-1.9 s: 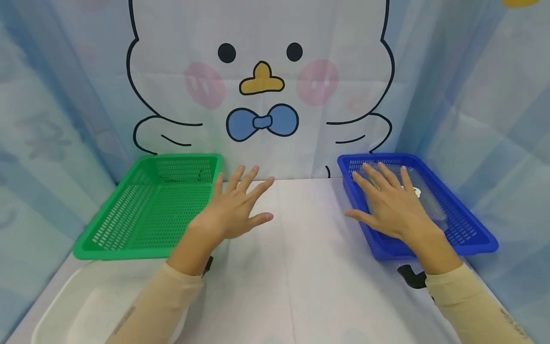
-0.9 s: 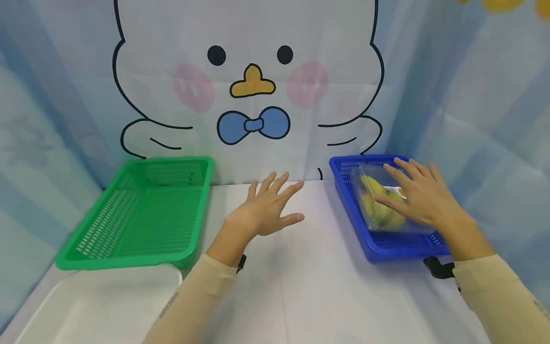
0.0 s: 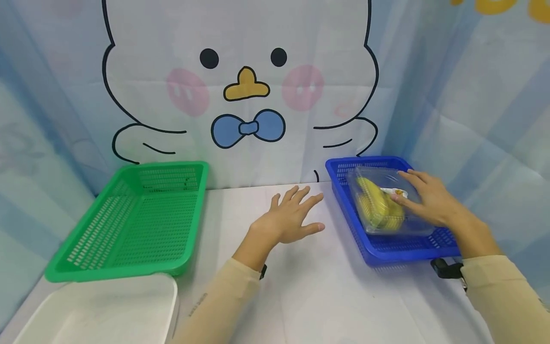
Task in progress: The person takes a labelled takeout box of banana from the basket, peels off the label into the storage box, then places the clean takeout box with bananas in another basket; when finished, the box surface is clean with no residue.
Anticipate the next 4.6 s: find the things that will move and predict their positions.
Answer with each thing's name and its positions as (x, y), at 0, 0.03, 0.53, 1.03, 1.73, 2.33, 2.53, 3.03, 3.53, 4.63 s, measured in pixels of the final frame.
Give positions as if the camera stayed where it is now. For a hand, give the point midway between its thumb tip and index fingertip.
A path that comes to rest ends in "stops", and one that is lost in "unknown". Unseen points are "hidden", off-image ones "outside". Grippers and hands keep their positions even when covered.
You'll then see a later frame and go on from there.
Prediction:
clear plastic takeout box of bananas: (389, 201) (389, 201) (389, 201) (389, 201) (389, 201) (389, 201) (389, 201) (387, 200) (398, 201) (408, 186)
white banana label sticker: (396, 193) (396, 193) (396, 193) (396, 193) (396, 193) (396, 193) (395, 194) (394, 192) (403, 190) (415, 174)
right hand: (396, 185) (396, 185) (406, 181) (406, 175) (408, 181) (406, 184) (405, 188) (404, 185) (414, 181) (430, 164)

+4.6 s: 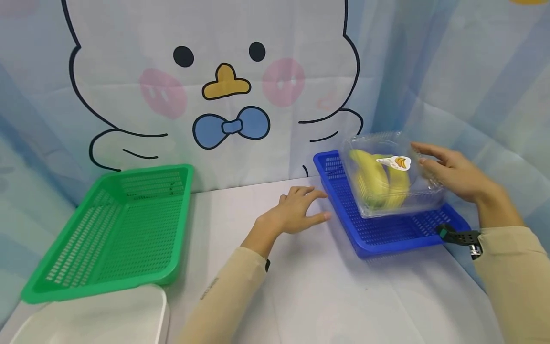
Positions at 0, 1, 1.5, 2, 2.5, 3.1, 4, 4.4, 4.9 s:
clear plastic takeout box of bananas: (392, 176) (352, 180) (319, 200) (299, 219) (282, 239) (271, 263) (258, 274) (259, 269) (260, 262)
white banana label sticker: (397, 162) (358, 164) (328, 181) (306, 198) (285, 220) (271, 243) (263, 253) (262, 249) (261, 244)
left hand: (329, 204) (283, 198) (259, 195) (242, 206) (221, 211) (223, 238) (221, 268) (221, 274) (223, 276)
right hand: (415, 153) (372, 150) (340, 163) (316, 180) (292, 196) (274, 218) (263, 229) (271, 230) (286, 241)

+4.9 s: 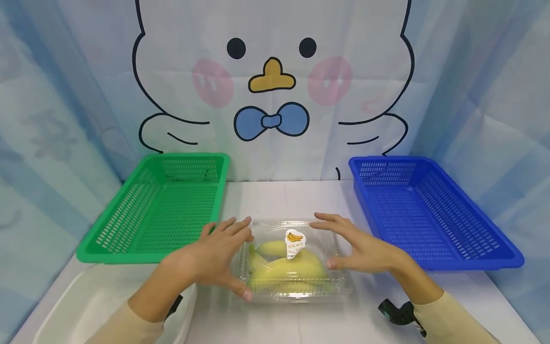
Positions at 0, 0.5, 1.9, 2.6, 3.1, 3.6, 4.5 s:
white banana label sticker: (295, 242) (295, 242) (296, 241) (295, 240) (295, 240) (293, 240) (304, 212)
right hand: (319, 242) (327, 260) (329, 260) (311, 244) (300, 245) (301, 250) (307, 223)

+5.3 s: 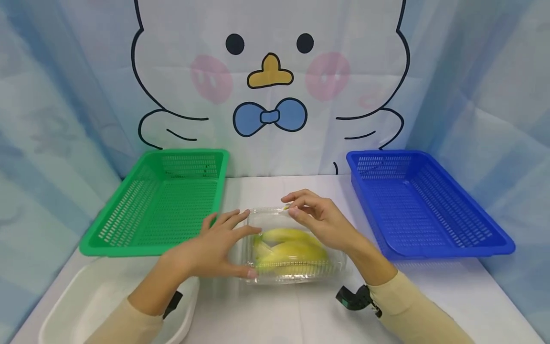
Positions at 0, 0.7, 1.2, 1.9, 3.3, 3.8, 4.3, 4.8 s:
white banana label sticker: (286, 207) (254, 209) (230, 211) (190, 219) (135, 272) (129, 299) (123, 302) (122, 302)
left hand: (262, 251) (230, 242) (205, 238) (172, 241) (113, 272) (102, 275) (103, 280) (105, 275)
right hand: (292, 214) (261, 213) (235, 216) (199, 220) (147, 270) (137, 300) (132, 300) (130, 300)

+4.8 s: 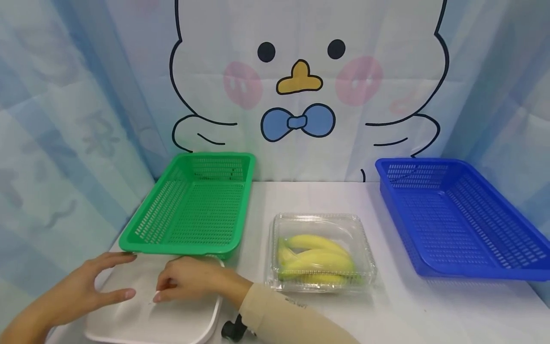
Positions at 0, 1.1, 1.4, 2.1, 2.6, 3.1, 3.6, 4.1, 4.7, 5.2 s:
white banana label sticker: (156, 297) (161, 310) (165, 310) (166, 310) (181, 302) stops
left hand: (140, 271) (138, 273) (138, 274) (138, 274) (138, 272) (133, 274) (148, 271) (182, 261) (216, 248) (249, 249)
right hand: (162, 296) (171, 307) (171, 315) (171, 323) (170, 315) (186, 311) (227, 287) (265, 270) (306, 256) (326, 251)

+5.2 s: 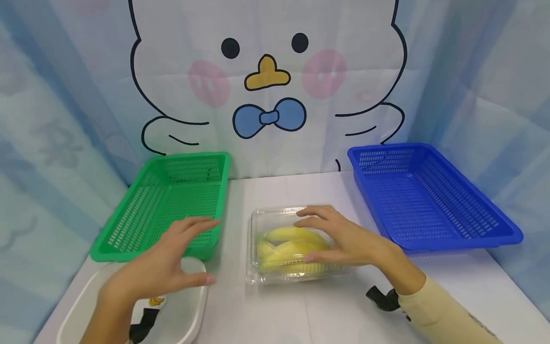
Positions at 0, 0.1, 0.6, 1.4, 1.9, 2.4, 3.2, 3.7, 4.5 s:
clear plastic takeout box of bananas: (297, 244) (297, 244) (297, 244) (297, 244) (299, 243) (298, 242) (296, 241) (293, 224) (241, 190)
left hand: (224, 247) (230, 247) (252, 246) (267, 246) unknown
right hand: (301, 241) (304, 241) (319, 235) (329, 240) (331, 245) (330, 243) (329, 239) (327, 230) (275, 197)

